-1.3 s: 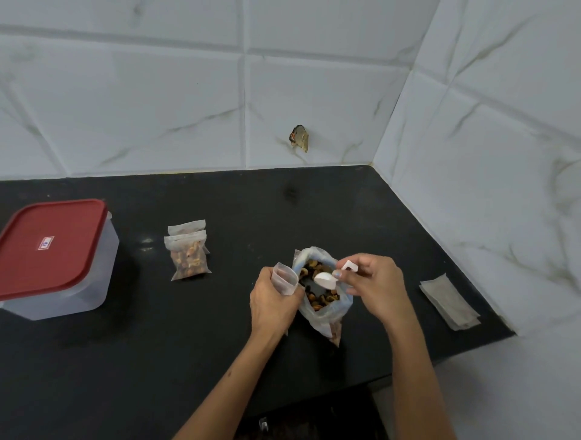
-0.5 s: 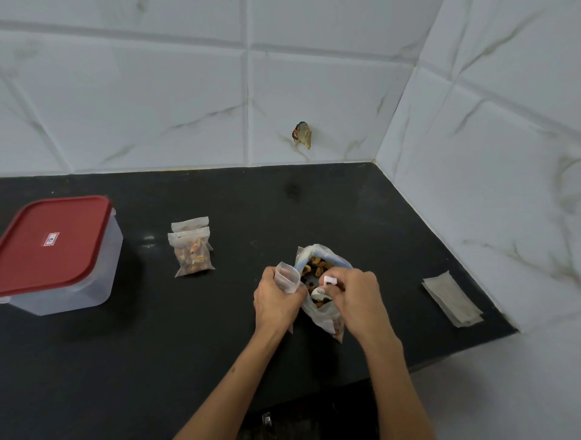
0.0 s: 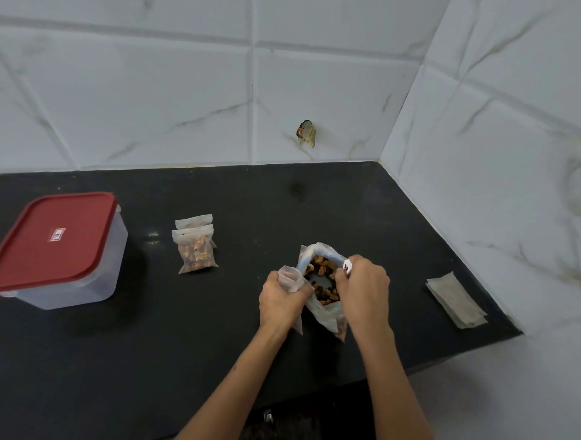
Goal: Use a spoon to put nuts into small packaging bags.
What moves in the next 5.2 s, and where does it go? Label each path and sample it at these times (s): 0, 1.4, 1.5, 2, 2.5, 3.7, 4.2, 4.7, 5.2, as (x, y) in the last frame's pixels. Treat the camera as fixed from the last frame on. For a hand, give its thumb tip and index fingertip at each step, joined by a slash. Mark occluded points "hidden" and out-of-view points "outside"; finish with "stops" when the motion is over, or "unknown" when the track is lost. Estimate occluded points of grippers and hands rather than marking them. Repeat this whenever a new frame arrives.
white plastic measuring spoon: (347, 267) (331, 278) (332, 280) (332, 278) (337, 278) (360, 256) (356, 244) (346, 272) (326, 278)
small clear zip bag: (291, 283) (291, 282) (290, 282) (294, 279) (298, 278) (333, 261) (327, 254) (288, 259) (289, 275)
left hand: (310, 287)/(294, 277) (308, 293)/(299, 277) (307, 293)/(298, 276) (310, 290)/(299, 276) (313, 287)/(298, 272) (349, 267)/(331, 253) (344, 260)/(329, 245) (307, 260)/(291, 252) (311, 285)/(299, 271)
right hand: (342, 263)/(344, 261) (341, 275)/(344, 276) (342, 277)/(343, 279) (341, 277)/(341, 278) (345, 277)/(347, 279) (364, 250)/(364, 247) (361, 243)/(360, 237) (349, 265)/(349, 263) (322, 273)/(322, 276)

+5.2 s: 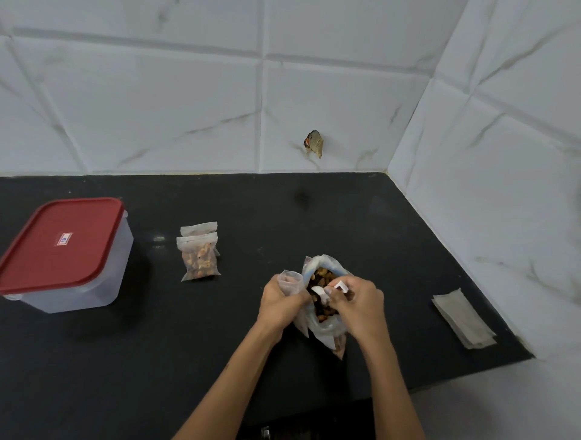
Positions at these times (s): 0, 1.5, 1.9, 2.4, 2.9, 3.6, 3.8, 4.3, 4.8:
white plastic measuring spoon: (330, 291) (334, 297) (338, 289) (364, 265) (341, 265) (330, 272) (341, 259) (333, 275) (325, 285)
small clear zip bag: (291, 287) (300, 292) (294, 288) (322, 276) (326, 274) (316, 273) (314, 273) (285, 272) (283, 277)
left hand: (314, 298)/(302, 283) (314, 304)/(311, 289) (310, 300)/(298, 283) (332, 273)/(320, 263) (345, 277)/(324, 258) (345, 279)/(321, 262) (339, 274)/(317, 259) (306, 272)/(292, 260) (298, 275)/(292, 265)
right hand: (326, 286)/(325, 288) (342, 296)/(342, 298) (347, 295)/(351, 294) (377, 263)/(377, 261) (344, 271)/(340, 266) (332, 270)/(331, 267) (351, 253)/(351, 249) (335, 280)/(331, 276) (324, 284)/(323, 283)

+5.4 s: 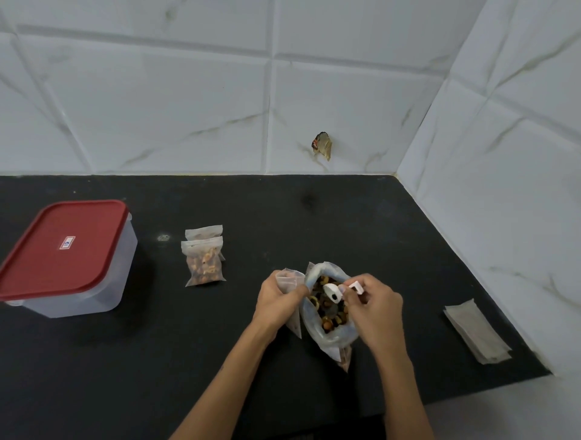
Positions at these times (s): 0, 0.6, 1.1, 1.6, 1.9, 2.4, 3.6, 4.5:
white plastic measuring spoon: (343, 290) (341, 298) (337, 308) (336, 306) (335, 306) (334, 301) (339, 300) (364, 274)
small clear zip bag: (290, 286) (293, 293) (292, 292) (300, 292) (297, 293) (296, 292) (308, 292) (327, 282)
left hand: (308, 289)/(301, 275) (318, 303)/(307, 286) (308, 305)/(307, 291) (322, 303)/(312, 284) (319, 303)/(307, 286) (320, 303)/(308, 286) (317, 298)/(315, 289) (342, 288)/(324, 268)
right hand: (344, 289)/(342, 286) (347, 290)/(344, 293) (348, 305)/(350, 306) (345, 305)/(347, 307) (344, 308)/(345, 309) (343, 305)/(345, 303) (346, 304)/(347, 303) (379, 269)/(378, 266)

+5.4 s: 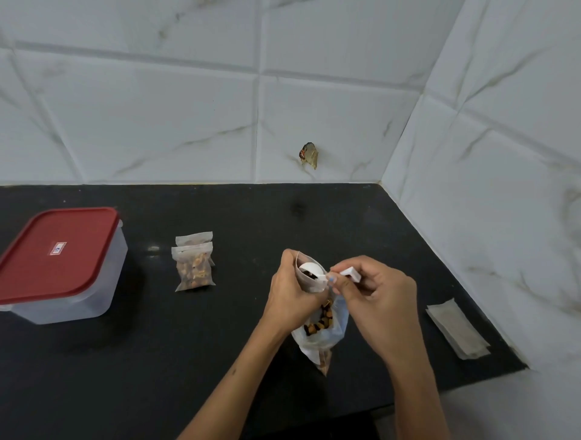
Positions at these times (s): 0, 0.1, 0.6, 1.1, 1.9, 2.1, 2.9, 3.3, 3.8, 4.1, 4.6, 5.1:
white plastic measuring spoon: (329, 275) (327, 275) (341, 287) (321, 312) stops
small clear zip bag: (310, 278) (309, 276) (298, 274) (284, 283) (256, 271) (253, 276) (255, 283) (249, 282) (248, 276) (248, 275) (239, 274) (189, 274)
left hand: (336, 282)/(312, 267) (335, 281)/(311, 266) (320, 286)/(299, 263) (293, 247)/(281, 276) (244, 250)/(248, 254) (240, 252)/(245, 252) (246, 255)/(249, 256) (247, 255)/(242, 252) (237, 251)/(242, 257) (246, 250)/(245, 246) (226, 249)/(235, 256) (174, 249)/(187, 260)
right hand: (331, 278)/(328, 275) (330, 278)/(328, 275) (350, 289)/(359, 286) (326, 304)/(333, 304) (276, 251)/(266, 251) (270, 252)/(263, 251) (248, 257)/(248, 261) (250, 260)/(246, 262) (255, 257)/(251, 260) (253, 253)/(249, 258) (261, 259)/(257, 262) (242, 243)/(242, 242)

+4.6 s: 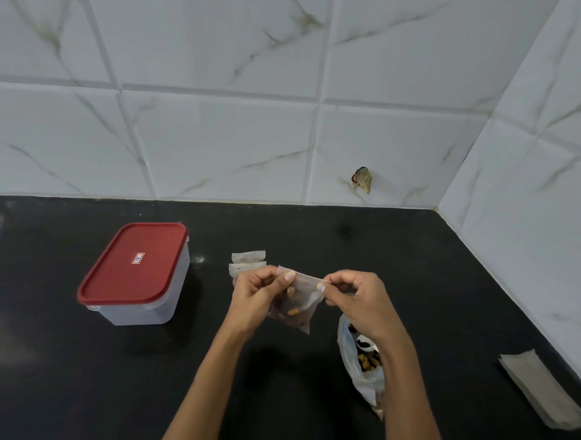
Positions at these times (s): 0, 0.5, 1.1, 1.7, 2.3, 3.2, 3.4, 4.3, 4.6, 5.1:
small clear zip bag: (297, 298) (250, 294) (254, 301) (252, 302) stops
small clear zip bag: (541, 388) (541, 388) (541, 388) (541, 388) (541, 388) (541, 388) (538, 387) (329, 296) (294, 286) (295, 292)
left hand: (287, 272)/(294, 280) (239, 268)/(249, 279) (236, 275)/(252, 283) (226, 281)/(228, 277) (246, 296)/(246, 277) (523, 362)/(508, 345) (522, 358)/(516, 342) (319, 297)/(318, 276) (303, 303)/(285, 273) (305, 312)/(293, 261)
right hand: (320, 285)/(316, 288) (304, 268)/(303, 267) (268, 278)/(256, 283) (270, 278)/(269, 275) (270, 288)/(273, 273) outside outside/(578, 407) (340, 279)/(341, 283) (297, 285)/(289, 284) (308, 291)/(295, 295)

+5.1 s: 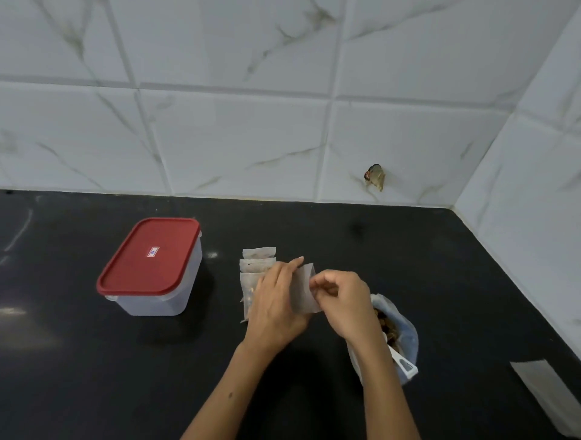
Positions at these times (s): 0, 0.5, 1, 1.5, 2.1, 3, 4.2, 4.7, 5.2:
white plastic measuring spoon: (399, 360) (399, 360) (399, 360) (385, 348) (402, 329) (398, 337) (388, 344) (399, 328) (382, 336)
small clear zip bag: (304, 289) (324, 292) (343, 303) (342, 314) (340, 343) (345, 349) (345, 348) (332, 336) (335, 335)
left hand: (314, 308)/(303, 257) (336, 306)/(325, 270) (366, 307)/(349, 279) (365, 319)/(350, 306) (362, 350)/(349, 342) (371, 363)/(358, 350) (368, 364)/(355, 349) (357, 347)/(344, 339) (363, 352)/(352, 334)
right hand: (317, 287)/(303, 291) (332, 297)/(317, 310) (377, 294)/(375, 286) (398, 355)/(401, 350) (410, 316)/(411, 308) (406, 323)/(404, 320) (392, 345)/(392, 347) (404, 327)/(407, 328) (386, 332)/(389, 335)

